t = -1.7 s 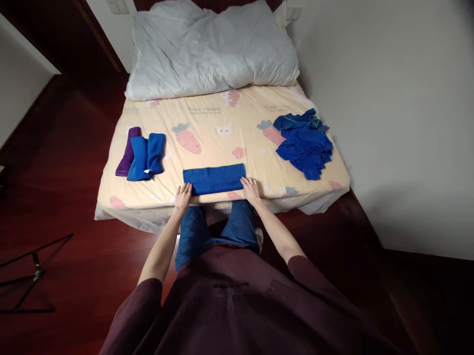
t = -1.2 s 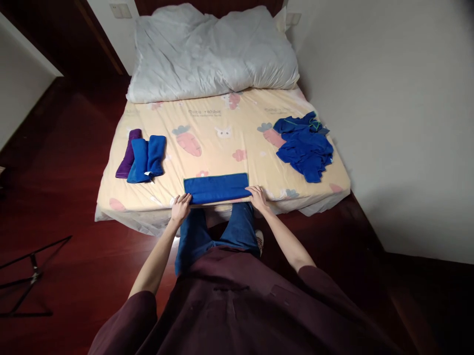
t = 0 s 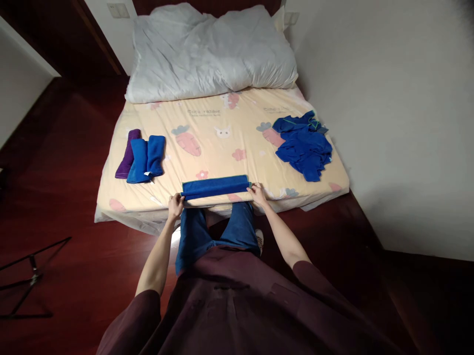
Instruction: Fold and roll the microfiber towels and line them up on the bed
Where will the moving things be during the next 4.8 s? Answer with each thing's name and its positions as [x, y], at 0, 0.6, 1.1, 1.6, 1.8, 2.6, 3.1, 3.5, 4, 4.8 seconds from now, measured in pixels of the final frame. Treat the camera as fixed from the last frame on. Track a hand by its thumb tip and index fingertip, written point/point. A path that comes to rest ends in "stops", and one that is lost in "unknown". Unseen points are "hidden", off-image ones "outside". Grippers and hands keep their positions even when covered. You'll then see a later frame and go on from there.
left hand: [183, 197]/[183, 199] [183, 195]/[183, 195] [183, 195]/[180, 194] [190, 201]/[191, 188] [192, 195]/[196, 184] [185, 190]/[184, 186] [183, 187]/[182, 183] [183, 186]/[181, 181] [200, 193]/[197, 182] [199, 177]/[199, 181]
right hand: [247, 187]/[251, 193] [247, 186]/[251, 193] [246, 187]/[250, 192] [245, 194]/[240, 183] [241, 189]/[235, 181] [245, 182]/[247, 185] [245, 181]/[246, 183] [245, 181]/[246, 181] [232, 189]/[228, 180] [236, 189]/[230, 179]

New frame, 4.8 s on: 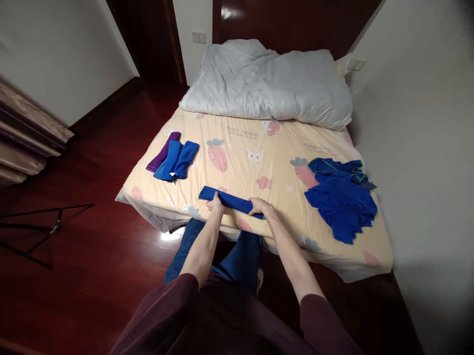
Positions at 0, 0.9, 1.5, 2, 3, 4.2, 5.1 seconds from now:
blue towel with green trim: [232, 202] [182, 150] [176, 149] [184, 148] [196, 158] [186, 161] [186, 161]
plain royal blue towel: hidden hidden hidden hidden hidden [357, 195] [243, 230]
left hand: [218, 191]/[217, 195] [196, 142]/[196, 142] [190, 145]/[187, 142] [187, 141]/[180, 131] [199, 170]/[203, 162] [208, 254]/[218, 250] [205, 261]/[209, 254]

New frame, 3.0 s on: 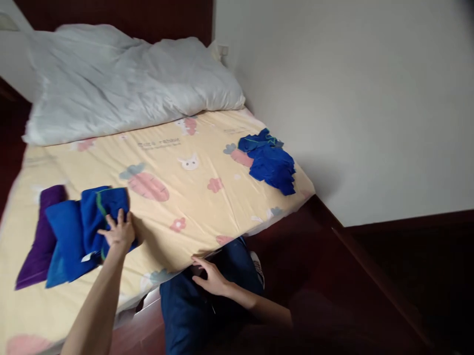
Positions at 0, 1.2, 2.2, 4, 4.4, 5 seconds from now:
blue towel with green trim: [117, 215] [104, 223] stops
plain royal blue towel: hidden [281, 162] [235, 267] outside outside [216, 237]
left hand: [134, 225]/[133, 211] [213, 319]/[220, 300] outside/[222, 343] unknown
right hand: [194, 279]/[191, 256] [297, 149]/[297, 143] outside [297, 290]/[291, 291] [313, 249]/[302, 243] [326, 198]/[316, 191]

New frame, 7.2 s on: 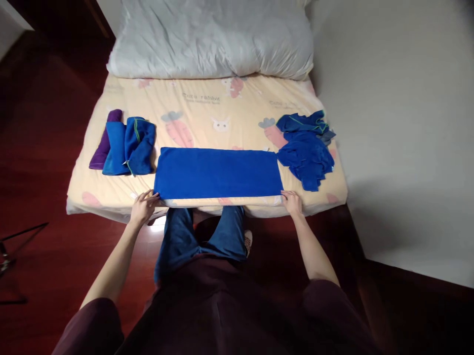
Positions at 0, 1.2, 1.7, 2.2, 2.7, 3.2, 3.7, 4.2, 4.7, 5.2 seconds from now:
left hand: [158, 201]/[162, 198] [173, 161]/[173, 155] [156, 135]/[152, 127] [154, 121]/[152, 113] [156, 151]/[157, 139] [152, 150]/[153, 142] [161, 150]/[160, 152] [161, 149]/[158, 150] [168, 153]/[163, 150] [165, 144]/[158, 143]
right hand: [284, 196]/[279, 194] [233, 184]/[234, 173] [232, 185]/[233, 172] [233, 185]/[234, 173] [233, 183]/[234, 173] [233, 183]/[234, 172] [273, 154]/[275, 150] [273, 150]/[274, 154] [271, 147]/[273, 150] [271, 144]/[273, 147]

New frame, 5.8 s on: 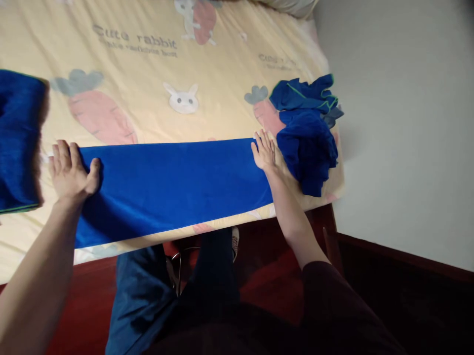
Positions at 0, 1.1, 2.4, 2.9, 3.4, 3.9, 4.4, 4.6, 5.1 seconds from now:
left hand: [99, 161]/[72, 142] [100, 272]/[76, 256] [194, 312]/[195, 306] unknown
right hand: [255, 143]/[257, 132] [270, 201]/[275, 188] [245, 271]/[240, 263] [261, 249]/[253, 248] [269, 243]/[263, 244] [267, 248]/[265, 254] [260, 241]/[257, 244] [252, 241]/[249, 242] [226, 211]/[219, 211]

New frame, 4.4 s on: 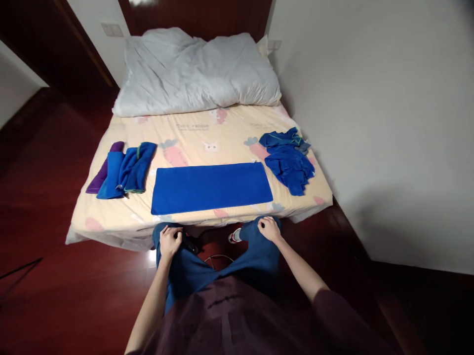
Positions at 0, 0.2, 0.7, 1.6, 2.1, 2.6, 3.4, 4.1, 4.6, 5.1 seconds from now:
plain royal blue towel: [212, 186] [212, 186] [212, 186] [213, 188] [214, 187] [213, 188] [214, 180] [195, 160] [208, 184] [225, 229]
left hand: [180, 231]/[183, 231] [185, 234]/[188, 231] [227, 231]/[228, 230] [220, 206]/[221, 205] [217, 208]/[220, 205] [216, 210]/[218, 207] [212, 207]/[214, 206] [116, 112]/[120, 123] [135, 163]/[141, 170] [168, 202]/[170, 200]
right hand: [260, 223]/[259, 226] [254, 222]/[253, 224] [233, 192]/[229, 193] [212, 166]/[214, 166] [213, 163]/[211, 162] [210, 165]/[211, 164] [215, 151]/[216, 148] [246, 120]/[248, 115] [267, 169]/[267, 159] [276, 199]/[278, 190]

